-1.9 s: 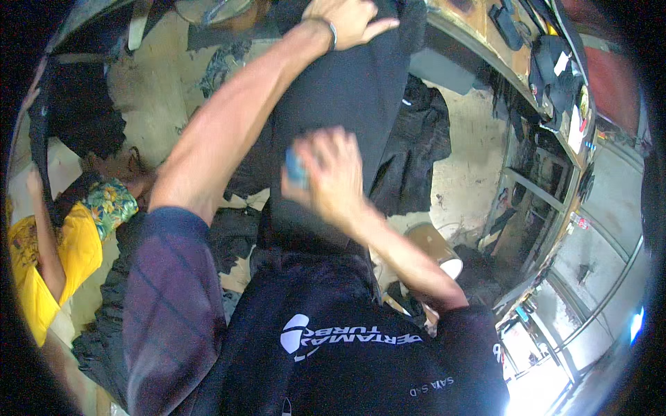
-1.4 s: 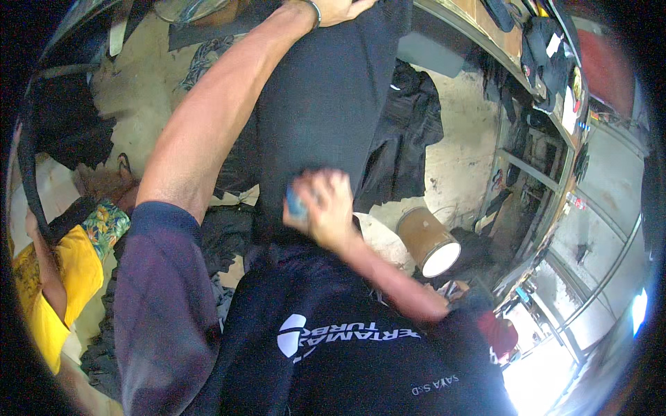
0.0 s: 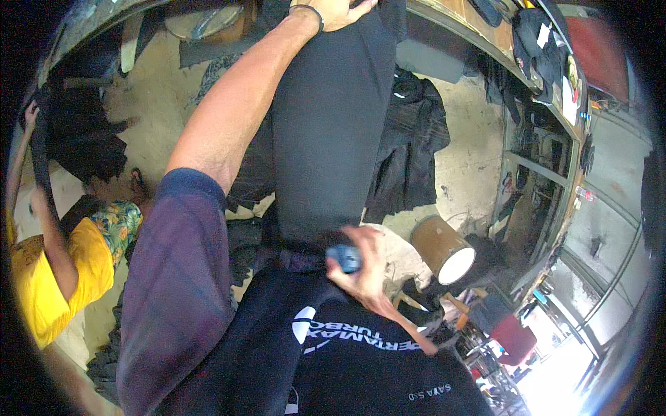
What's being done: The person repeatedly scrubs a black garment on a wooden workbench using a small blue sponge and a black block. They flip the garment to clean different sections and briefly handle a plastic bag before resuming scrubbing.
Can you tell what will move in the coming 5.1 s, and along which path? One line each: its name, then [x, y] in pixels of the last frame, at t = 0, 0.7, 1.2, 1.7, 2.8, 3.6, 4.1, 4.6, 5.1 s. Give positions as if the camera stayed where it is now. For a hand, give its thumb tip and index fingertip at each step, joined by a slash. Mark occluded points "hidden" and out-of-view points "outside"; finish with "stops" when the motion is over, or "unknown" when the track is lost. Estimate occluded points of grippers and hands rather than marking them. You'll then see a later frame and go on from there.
black pants with laurel logo: [328, 130] [310, 160] [331, 157] [327, 145] [301, 166] [315, 138] [324, 139] [321, 99] [328, 100]
small blue sponge: [342, 258] [337, 247] [334, 240] [336, 206] [303, 206] [358, 153] [365, 143] [338, 127] [284, 150]
left hand: [376, 0]/[343, 2] [272, 215]/[266, 196] [283, 149]/[262, 125] [301, 145]/[265, 117] [226, 154]/[222, 131] [283, 184]/[263, 170] [261, 151]/[259, 114] [384, 86]/[385, 40] [398, 83]/[371, 51]
right hand: [329, 258]/[346, 232] [334, 292]/[347, 282] [329, 239]/[352, 208] [329, 204]/[364, 167] [293, 205]/[318, 155] [346, 145]/[370, 107] [352, 140]/[374, 100] [330, 125]/[355, 114] [283, 141]/[295, 120]

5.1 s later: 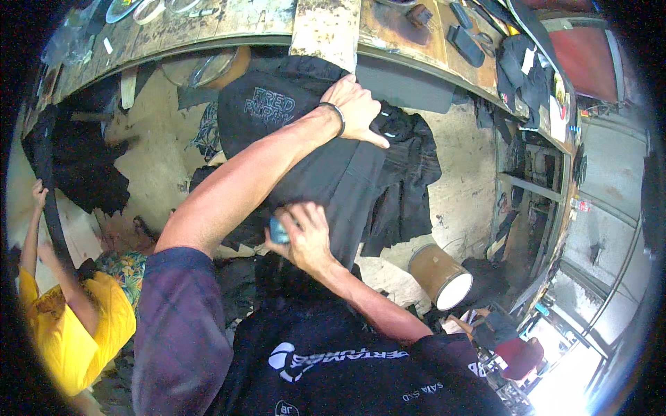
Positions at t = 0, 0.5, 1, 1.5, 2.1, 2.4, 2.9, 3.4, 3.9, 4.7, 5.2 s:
black pants with laurel logo: [317, 172] [320, 171] [324, 181] [322, 198] [314, 189] [313, 208] [322, 183] [319, 183] [319, 186] [315, 198] [324, 175]
small blue sponge: [279, 229] [310, 209] [299, 249] [318, 288] [341, 283] [293, 285] [292, 250] [304, 268] [318, 261] [340, 245] [299, 259]
left hand: [383, 151]/[356, 116] [389, 140]/[356, 112] [386, 127]/[357, 102] [377, 117]/[337, 95] [260, 263]/[254, 242] [364, 163]/[348, 105] [379, 121]/[340, 102] [377, 113]/[334, 97] [373, 111]/[331, 94] [336, 188]/[328, 150] [368, 99]/[352, 44]
right hand: [278, 219]/[287, 202] [290, 233]/[298, 217] [296, 246]/[303, 232] [304, 287]/[315, 273] [327, 286]/[338, 273] [288, 296]/[291, 277] [290, 253]/[294, 232] [303, 277]/[298, 257] [319, 254]/[319, 239] [325, 246]/[354, 214] [294, 259]/[304, 237]

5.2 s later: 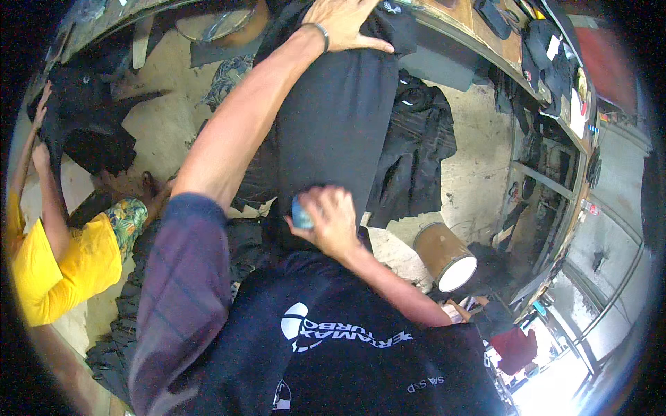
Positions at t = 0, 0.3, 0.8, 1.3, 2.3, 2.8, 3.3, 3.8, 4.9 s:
black pants with laurel logo: [335, 125] [332, 123] [329, 135] [332, 122] [321, 168] [321, 198] [321, 192] [314, 212] [326, 156]
small blue sponge: [301, 212] [299, 171] [306, 247] [291, 163] [318, 270] [336, 304] [333, 306] [340, 315] [373, 149]
left hand: [388, 50]/outside [386, 29]/[359, 0] [389, 20]/outside [392, 22]/outside [383, 23]/outside [369, 176]/[355, 135] [384, 91]/[370, 72] [277, 186]/[264, 181] [339, 94]/[305, 45]
right hand: [296, 212]/[309, 187] [298, 191]/[304, 167] [304, 241]/[306, 219] [287, 205]/[291, 178] [324, 265]/[337, 243] [334, 304]/[344, 298] [333, 302]/[338, 297] [333, 311]/[341, 306] [354, 123]/[377, 76]

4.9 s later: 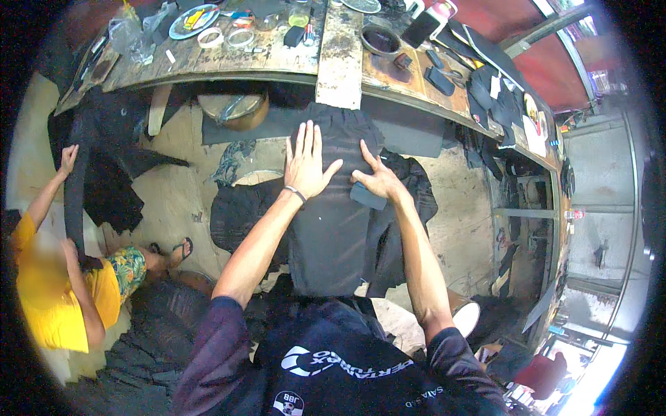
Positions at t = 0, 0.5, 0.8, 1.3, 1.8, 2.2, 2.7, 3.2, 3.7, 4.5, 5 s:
black pants with laurel logo: [331, 203] [330, 194] [327, 185] [333, 178] [335, 177] [330, 174] [330, 177] [330, 179] [331, 171] stops
small blue sponge: [366, 196] [358, 173] [357, 168] [320, 205] [315, 266] [354, 202] [355, 197] [355, 198] [315, 206] [325, 277] [332, 250]
left hand: [339, 153]/[314, 119] [341, 140]/[328, 135] [328, 117]/[310, 87] [347, 123]/[301, 85] [351, 112]/[306, 88] [312, 128]/[295, 105] [319, 118]/[320, 103] [319, 117]/[315, 87] [344, 109]/[306, 81] [337, 100]/[307, 86] [348, 102]/[308, 71]
right hand: [350, 175]/[363, 142] [346, 152]/[366, 124] [348, 148]/[365, 126] [308, 209]/[322, 188] [309, 263]/[307, 242] [349, 191]/[351, 194] [352, 191]/[353, 191] [352, 190]/[355, 191] [308, 208]/[312, 187] [323, 262]/[320, 243] [324, 257]/[328, 233]

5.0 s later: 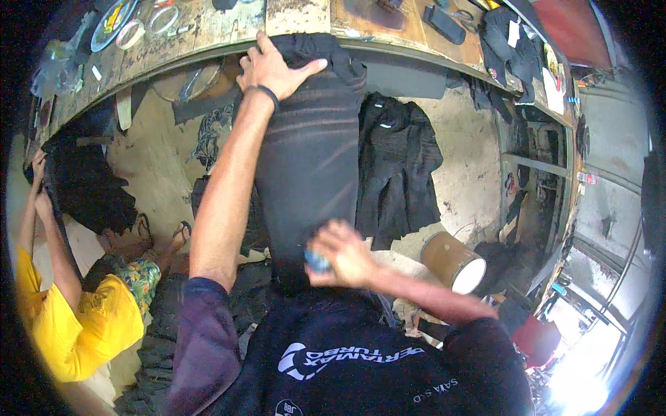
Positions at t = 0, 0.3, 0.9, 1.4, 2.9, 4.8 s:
black pants with laurel logo: [310, 161] [305, 157] [308, 155] [308, 163] [310, 180] [321, 165]
small blue sponge: [316, 260] [310, 270] [304, 220] [306, 227] [304, 295] [361, 14]
left hand: [317, 67]/[257, 34] [314, 58]/[255, 43] [315, 55]/[257, 37] [310, 60]/[279, 27] [314, 76]/[315, 43] [323, 98]/[252, 72]
right hand: [308, 270]/[309, 241] [305, 265]/[300, 242] [302, 231]/[300, 213] [300, 241]/[303, 217] [302, 290]/[300, 278] [421, 17]/[451, 10]

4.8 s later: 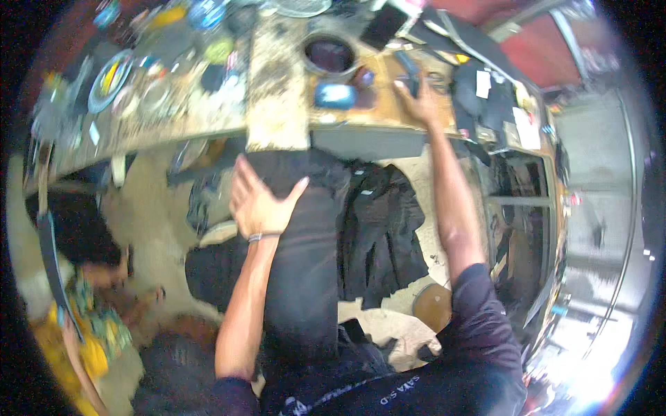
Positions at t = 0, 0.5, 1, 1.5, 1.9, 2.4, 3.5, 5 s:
black pants with laurel logo: [304, 244] [298, 255] [295, 251] [302, 261] [300, 266] [294, 279] [292, 271] [395, 277]
black block: [410, 85] [304, 310] [313, 284] [300, 346] [317, 369] [342, 350] [342, 221] [473, 270]
left hand: [303, 182]/[238, 157] [306, 174]/[241, 154] [300, 166]/[235, 148] [303, 162]/[236, 141] [289, 149]/[233, 132] [233, 200]/[232, 197] [238, 215]/[219, 201] [425, 256]/[426, 228]
right hand: [392, 86]/[421, 71] [313, 314]/[280, 294] [316, 332]/[297, 316] [304, 345]/[283, 334] [320, 367]/[302, 348] [328, 353]/[332, 337] [320, 212]/[352, 192] [468, 254]/[470, 248]

